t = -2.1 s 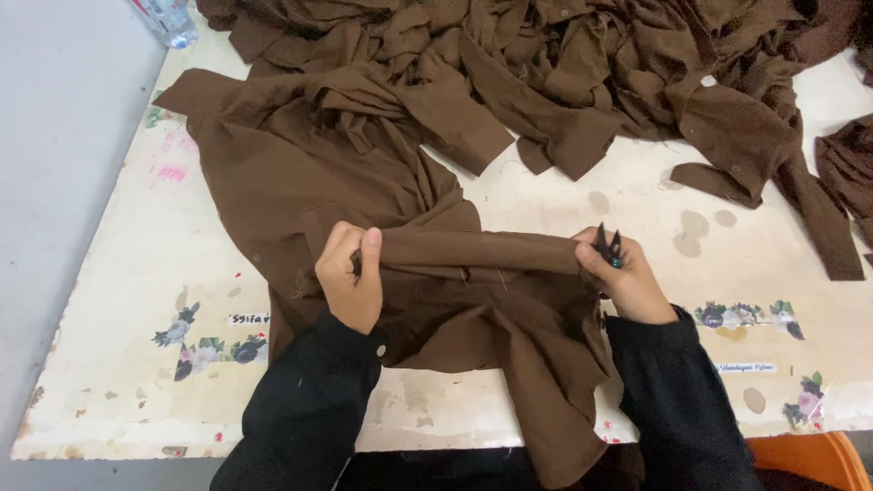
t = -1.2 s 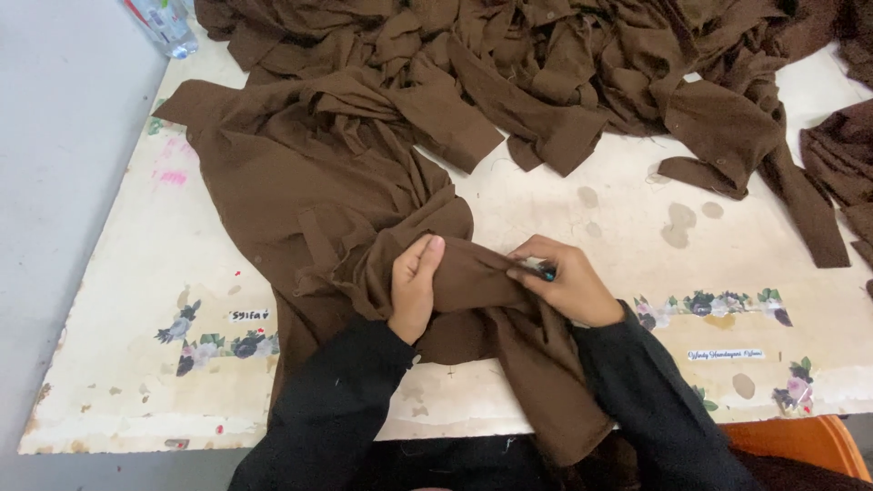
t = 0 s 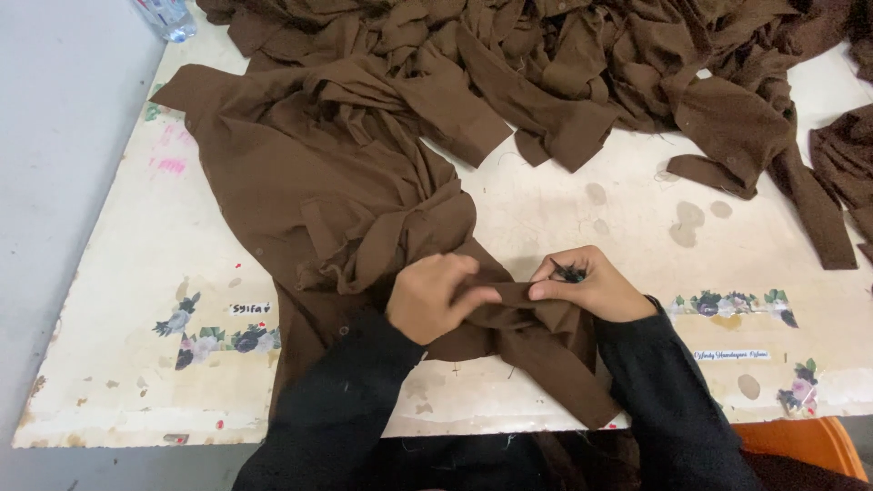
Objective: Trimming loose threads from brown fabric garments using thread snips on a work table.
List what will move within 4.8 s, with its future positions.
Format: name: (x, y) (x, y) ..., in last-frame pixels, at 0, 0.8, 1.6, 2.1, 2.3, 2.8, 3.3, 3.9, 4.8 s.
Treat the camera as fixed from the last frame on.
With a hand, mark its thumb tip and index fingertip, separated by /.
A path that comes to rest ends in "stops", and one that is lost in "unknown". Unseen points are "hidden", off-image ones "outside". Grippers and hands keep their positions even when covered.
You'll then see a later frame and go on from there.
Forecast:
black and teal thread snips: (569, 273) (664, 226) (568, 259) (520, 271) (544, 266) (548, 274) (566, 272) (567, 272) (522, 278)
brown button-up shirt: (366, 221) (367, 216) (361, 235) (340, 232) (338, 233) (335, 230) (339, 216) stops
left hand: (489, 284)/(471, 272) (396, 233)/(411, 244) (385, 220)/(370, 194) (461, 251)/(476, 248) (437, 243)/(456, 245) (469, 278)/(447, 286) (481, 287)/(479, 290) stops
right hand: (522, 293)/(527, 290) (649, 214)/(641, 201) (522, 249)/(525, 255) (478, 273)/(474, 261) (502, 266)/(504, 267) (505, 262)/(505, 268) (528, 252)/(520, 263) (544, 265)/(535, 284) (501, 277)/(506, 268)

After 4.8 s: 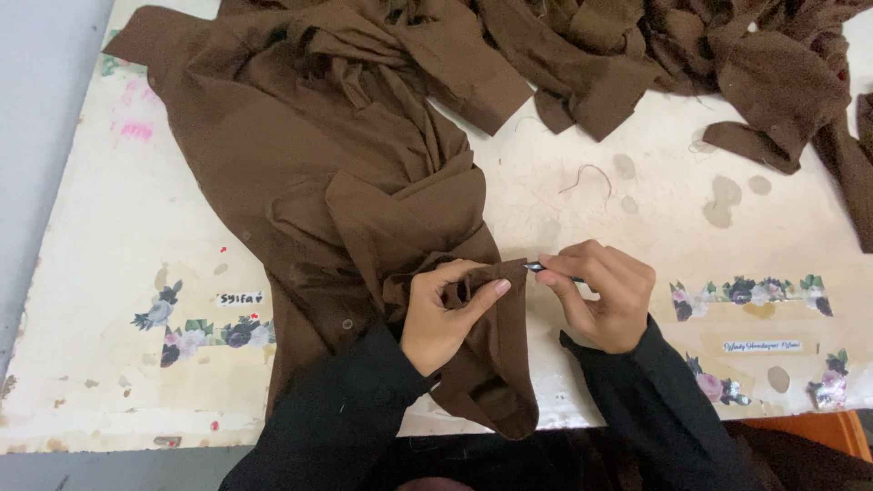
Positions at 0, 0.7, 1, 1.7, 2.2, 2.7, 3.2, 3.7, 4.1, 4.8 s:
black and teal thread snips: (557, 273) (543, 302) (638, 264) (593, 293) (563, 273) (548, 275) (548, 277) (539, 276) (543, 280) (563, 288)
left hand: (510, 278)/(504, 277) (513, 290)/(514, 296) (505, 281)/(508, 284) (514, 290)/(516, 284) (502, 283)/(501, 271) (506, 285)/(506, 278) (510, 282)/(511, 287) (498, 279)/(502, 303) (499, 279)/(493, 315) (516, 300)/(507, 281)
right hand: (531, 270)/(537, 261) (523, 273)/(514, 285) (614, 250)/(596, 281) (553, 272)/(538, 298) (543, 286)/(552, 250) (534, 283)/(535, 269) (534, 280)/(530, 273) (528, 281)/(526, 264) (528, 281)/(524, 273) (513, 295)/(528, 284)

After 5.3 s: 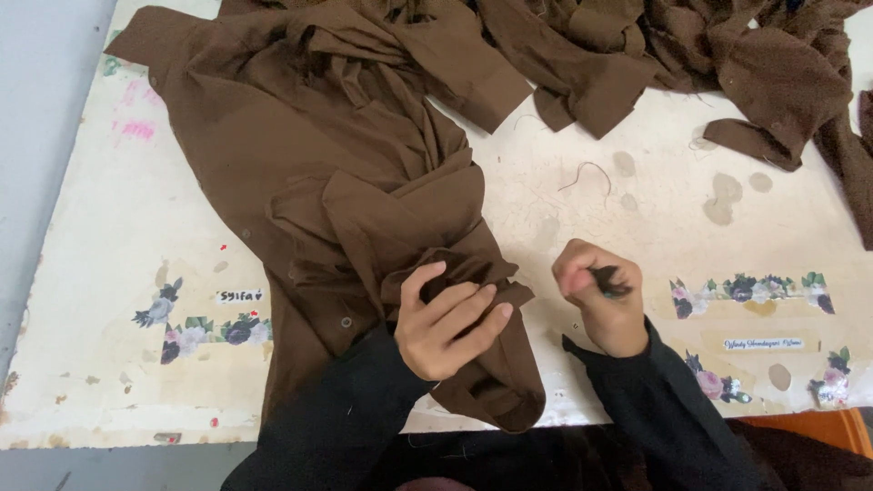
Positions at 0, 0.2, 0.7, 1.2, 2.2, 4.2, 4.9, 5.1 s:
black and teal thread snips: (608, 282) (581, 276) (557, 297) (568, 292) (545, 293) hidden (581, 141) (588, 130)
left hand: (502, 303)/(508, 314) (494, 304)/(504, 326) (497, 305)/(501, 327) (488, 310)/(501, 323) (501, 279)/(497, 290) (491, 286)/(483, 244) (424, 100)/(401, 46) (429, 96)/(411, 77)
right hand: (570, 265)/(559, 293) (576, 286)/(552, 246) (532, 302)/(532, 278) (551, 288)/(542, 278) (500, 281)/(521, 286) unknown

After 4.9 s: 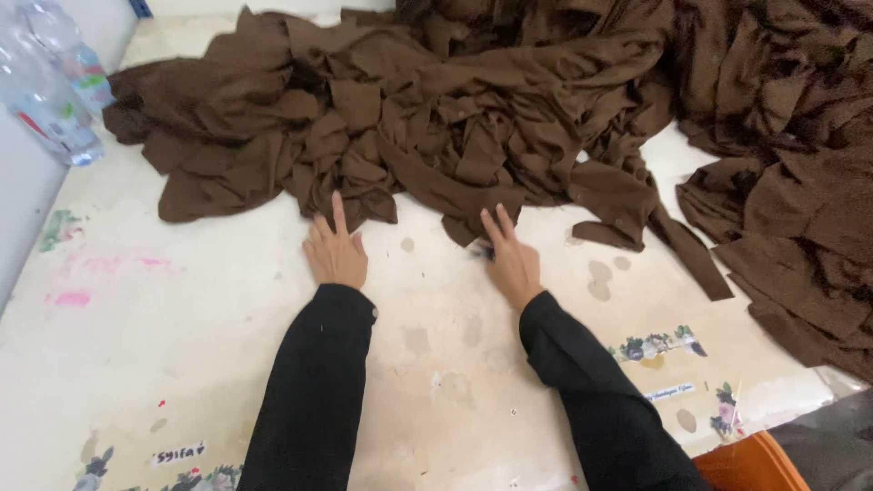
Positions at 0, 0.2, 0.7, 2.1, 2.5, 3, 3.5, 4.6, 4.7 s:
black and teal thread snips: (484, 250) (489, 240) (420, 371) (445, 364) (420, 391) (636, 281) (551, 471) (604, 398) (623, 417)
brown button-up shirt: (396, 136) (393, 150) (386, 181) (278, 405) (238, 467) (307, 415) (365, 404) (424, 432) (432, 462)
left hand: (357, 236)/(333, 201) (360, 232)/(344, 219) (361, 246)/(347, 248) outside outside outside (251, 402)/(186, 352) (230, 441)/(211, 446) outside
right hand: (498, 262)/(481, 218) (500, 249)/(487, 227) (434, 364)/(419, 353) (441, 375)/(421, 348) (418, 395)/(394, 375) (626, 287)/(612, 261) (544, 483)/(530, 473) (589, 408)/(584, 384) (595, 426)/(586, 408)

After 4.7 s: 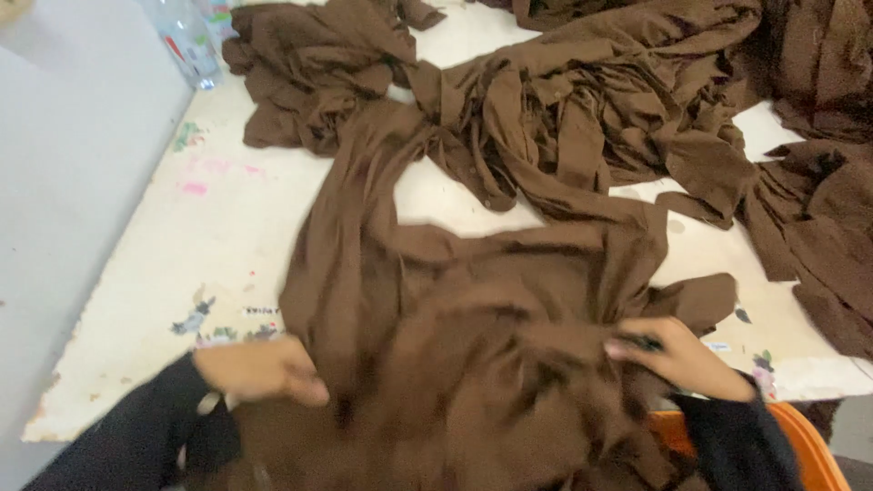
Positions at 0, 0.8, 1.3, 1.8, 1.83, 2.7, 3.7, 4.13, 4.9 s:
black and teal thread snips: (638, 342) (674, 267) (726, 250) (530, 305) (525, 306) (501, 182) (504, 227) (506, 254) (525, 254)
brown button-up shirt: (457, 334) (476, 224) (409, 220) (434, 237) (433, 237) (464, 154) (454, 163) (442, 164) (437, 146)
left hand: (309, 342)/(282, 341) (316, 264)/(271, 231) (80, 148)/(110, 148) (417, 330)/(395, 301) (424, 352)/(406, 302) (402, 169)/(386, 174) (480, 289)/(462, 249) (447, 232)/(446, 238) (484, 248)/(483, 233)
right hand: (610, 344)/(605, 333) (639, 275)/(668, 223) (675, 243)/(673, 214) (517, 313)/(498, 265) (519, 315)/(497, 268) (500, 187)/(501, 166) (510, 219)/(510, 214) (481, 255)/(484, 251) (489, 244)/(495, 231)

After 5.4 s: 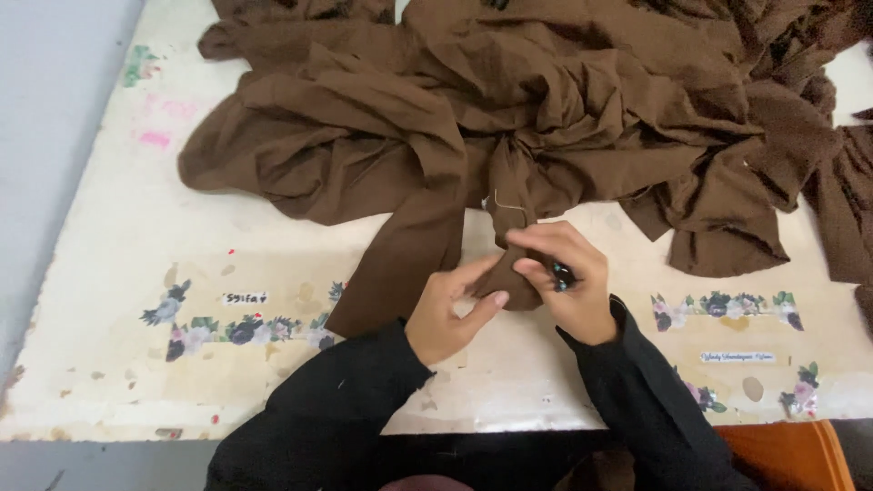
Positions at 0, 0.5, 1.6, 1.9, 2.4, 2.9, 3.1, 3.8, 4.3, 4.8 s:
black and teal thread snips: (557, 273) (715, 194) (737, 156) (652, 218) (661, 215) (586, 267) (584, 279) (614, 290) (619, 240) (650, 280)
brown button-up shirt: (457, 130) (470, 154) (464, 150) (464, 156) (459, 153) (451, 151) (452, 150) (450, 146) (454, 150) (454, 155)
left hand: (513, 287)/(518, 258) (551, 232)/(567, 239) (499, 205)/(525, 164) (477, 187)/(497, 134) (473, 205)/(498, 172) (451, 209)/(473, 172) (451, 210)/(471, 176) (448, 205)/(479, 192) (538, 240)/(526, 216) (519, 231)/(523, 227)
right hand: (514, 251)/(518, 227) (660, 141)/(628, 181) (692, 128)/(663, 83) (565, 211)/(586, 223) (639, 246)/(642, 143) (550, 278)/(561, 250) (557, 290)/(562, 262) (545, 300)/(574, 239) (542, 240)/(562, 256) (565, 247)/(579, 222)

